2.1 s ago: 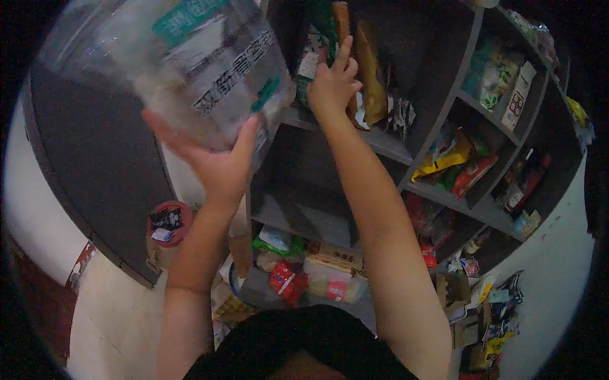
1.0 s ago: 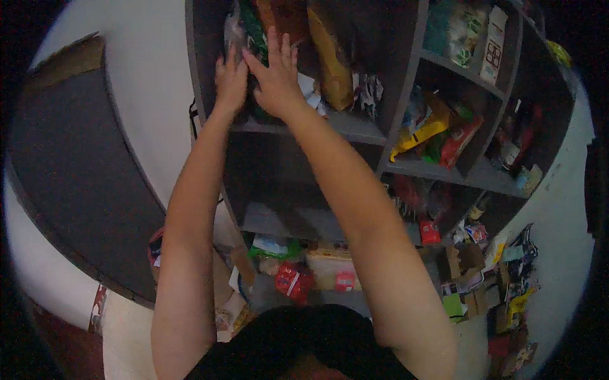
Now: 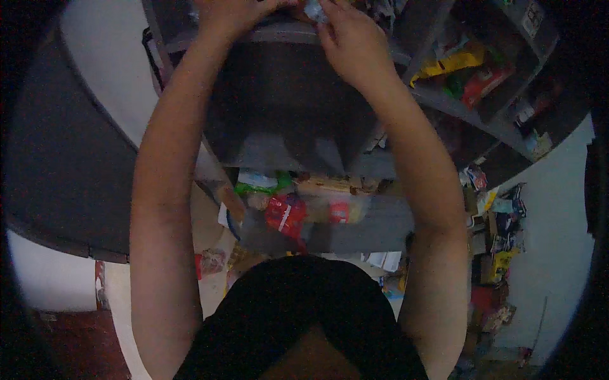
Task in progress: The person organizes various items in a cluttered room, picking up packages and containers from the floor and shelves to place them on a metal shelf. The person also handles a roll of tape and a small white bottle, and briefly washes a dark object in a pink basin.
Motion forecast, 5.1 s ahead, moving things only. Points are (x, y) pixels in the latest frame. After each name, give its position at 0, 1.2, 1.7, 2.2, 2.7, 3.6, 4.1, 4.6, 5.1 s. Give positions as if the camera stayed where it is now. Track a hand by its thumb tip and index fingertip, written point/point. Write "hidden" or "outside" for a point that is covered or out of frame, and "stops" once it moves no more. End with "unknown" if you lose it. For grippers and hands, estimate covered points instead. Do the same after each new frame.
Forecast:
red noodle multipack wrapper: (285, 215) (285, 215) (287, 212) (283, 212) (285, 227) (386, 263) (355, 274) (353, 288) (344, 282)
left hand: outside (301, 283)/(303, 267) (293, 234)/(292, 223) (295, 216)/(294, 211) (272, 221)/(273, 217) (381, 276)/(396, 269) (368, 283)/(377, 267) (352, 315)/(375, 295) (343, 316)/(352, 286)
right hand: (333, 31)/(324, 4) (470, 309)/(473, 304) (439, 304)/(440, 300) (402, 297)/(400, 292) (387, 278)/(385, 276) (399, 259)/(380, 254) (404, 263)/(381, 261) (373, 276)/(356, 275) (367, 271)/(350, 268)

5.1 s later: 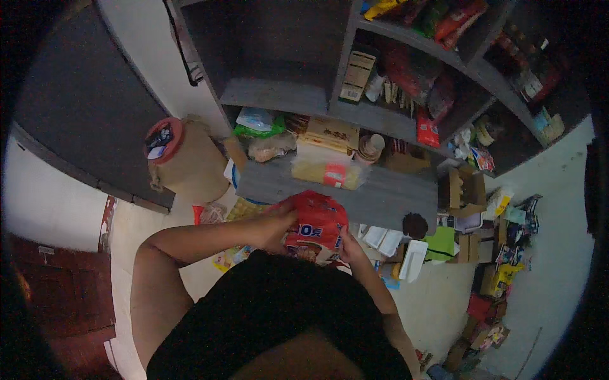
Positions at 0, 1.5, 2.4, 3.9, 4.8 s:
red noodle multipack wrapper: (314, 226) (360, 219) (351, 204) (355, 209) (357, 223)
stack of red noodle packets: hidden (262, 67) (256, 54) stops
single red noodle packet: hidden hidden hidden (263, 89) (247, 55)
left hand: (298, 252)/(312, 220) (245, 56)/(253, 62) (308, 184)/(322, 183) (247, 92)/(243, 83) (246, 63)/(252, 55)
right hand: (345, 225)/(329, 221) (378, 242)/(367, 235) (379, 220)/(368, 211) (371, 232)/(368, 222) (369, 240)/(365, 230)

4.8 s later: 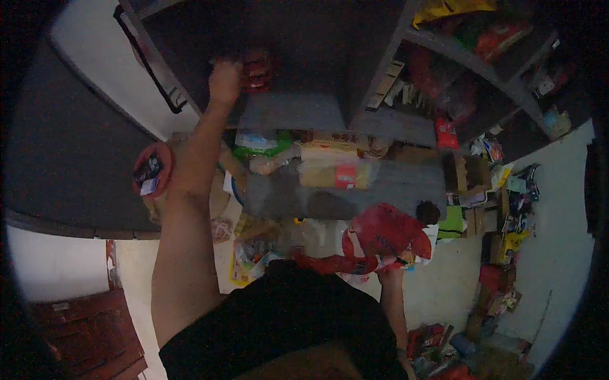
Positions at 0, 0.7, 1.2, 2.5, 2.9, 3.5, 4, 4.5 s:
red noodle multipack wrapper: (385, 237) (331, 256) (314, 271) (244, 253) (248, 241) (247, 253) (247, 254) (238, 267)
clear plastic bag of wrappers: (257, 249) (257, 249) (257, 249) (252, 249) (254, 242) (252, 248) (254, 248) (248, 258)
left hand: (234, 75)/(239, 63) (330, 278)/(306, 250) (312, 289)/(309, 283) (268, 268)/(260, 263) (255, 270)/(248, 263) (242, 270)/(235, 264) (233, 270)/(230, 266) (224, 289)/(222, 282)
right hand: (396, 249)/(390, 238) (360, 242)/(352, 237) (320, 268)/(318, 264) (244, 255)/(238, 251) (244, 244)/(243, 242) (283, 247)/(283, 237) (300, 223)/(299, 225) (282, 234)/(281, 227)

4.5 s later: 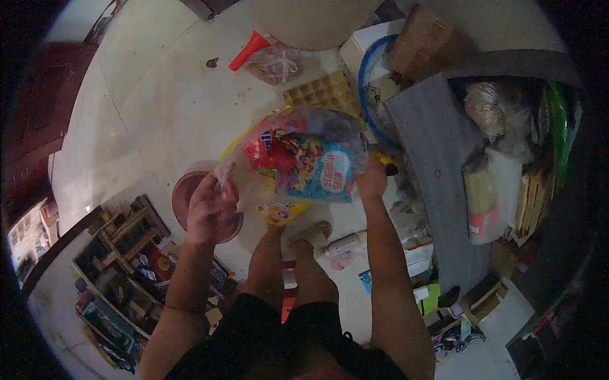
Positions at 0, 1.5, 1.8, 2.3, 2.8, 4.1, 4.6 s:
red noodle multipack wrapper: (269, 152) (322, 112) stops
clear plastic bag of wrappers: (300, 157) (329, 127) stops
left hand: (221, 195)/(226, 167) (283, 114)/(271, 100) (324, 191)/(329, 164) unknown
right hand: (361, 168)/(372, 160) (361, 188)/(376, 175) (392, 244)/(407, 226) unknown

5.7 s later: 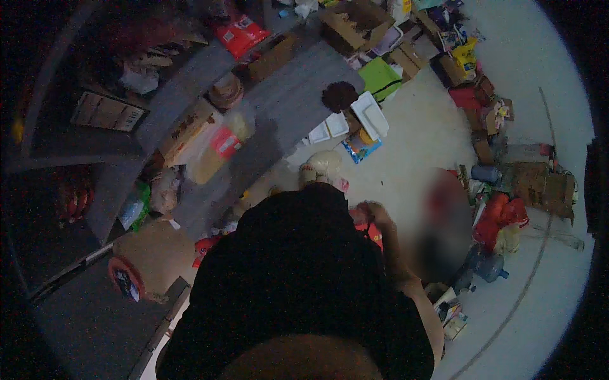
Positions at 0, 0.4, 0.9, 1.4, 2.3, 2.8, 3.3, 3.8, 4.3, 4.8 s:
white cylindrical roll: (321, 190) (321, 190) (321, 190) (324, 187) (320, 201) (339, 203) (344, 200) (341, 120) (321, 50) (309, 43)
clear bag of pale grain: (325, 162) (325, 162) (325, 162) (325, 162) (325, 162) (322, 162) (313, 178) (285, 185) (275, 177) (273, 167)
left hand: (222, 234)/(224, 238) (225, 235)/(226, 237) (300, 182)/(299, 178) (319, 197)/(324, 190) (308, 200)/(314, 197) (325, 173)/(326, 171) (317, 184)/(318, 180) (294, 198)/(294, 194) (282, 188)/(282, 185) (277, 187)/(275, 183)
right hand: (366, 202)/(363, 201) (369, 216)/(367, 215) (347, 211)/(347, 209) (336, 213)/(336, 211) (332, 201)/(335, 198) (345, 207)/(348, 205) (354, 204)/(358, 201) (355, 119)/(362, 115) (328, 34)/(332, 28) (309, 24)/(311, 20)

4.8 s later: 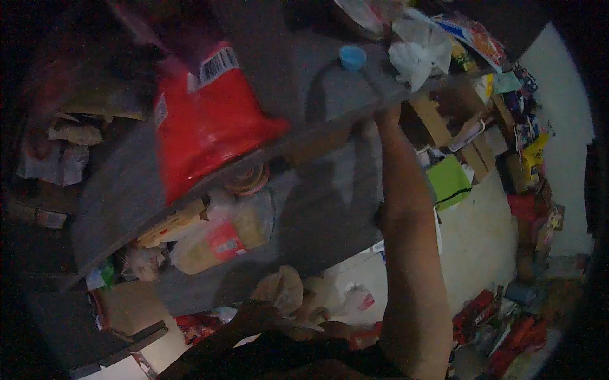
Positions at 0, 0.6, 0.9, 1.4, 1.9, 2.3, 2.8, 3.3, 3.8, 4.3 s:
clear bag of pale grain: (279, 290) (289, 275) (302, 214) (298, 178) (299, 184) stops
small plastic bag with red print: (359, 297) (359, 297) (359, 297) (359, 297) (359, 297) (360, 295) (302, 315) (213, 345) (175, 337) hidden
left hand: (275, 320)/(275, 314) (272, 302)/(280, 292) (279, 226)/(285, 225) (281, 182)/(293, 173) (341, 313)/(352, 305) (351, 309)/(349, 297) (290, 322)/(291, 307) (208, 356)/(202, 352) (180, 345)/(180, 346) (251, 362)/(247, 365)
right hand: (371, 93)/(374, 88) (403, 186)/(414, 166) (398, 321)/(403, 310) (371, 352)/(375, 346) (357, 372)/(360, 369) (338, 377)/(342, 373) (360, 364)/(362, 359) (375, 361)/(377, 356) outside/(378, 376) (432, 347)/(432, 341)

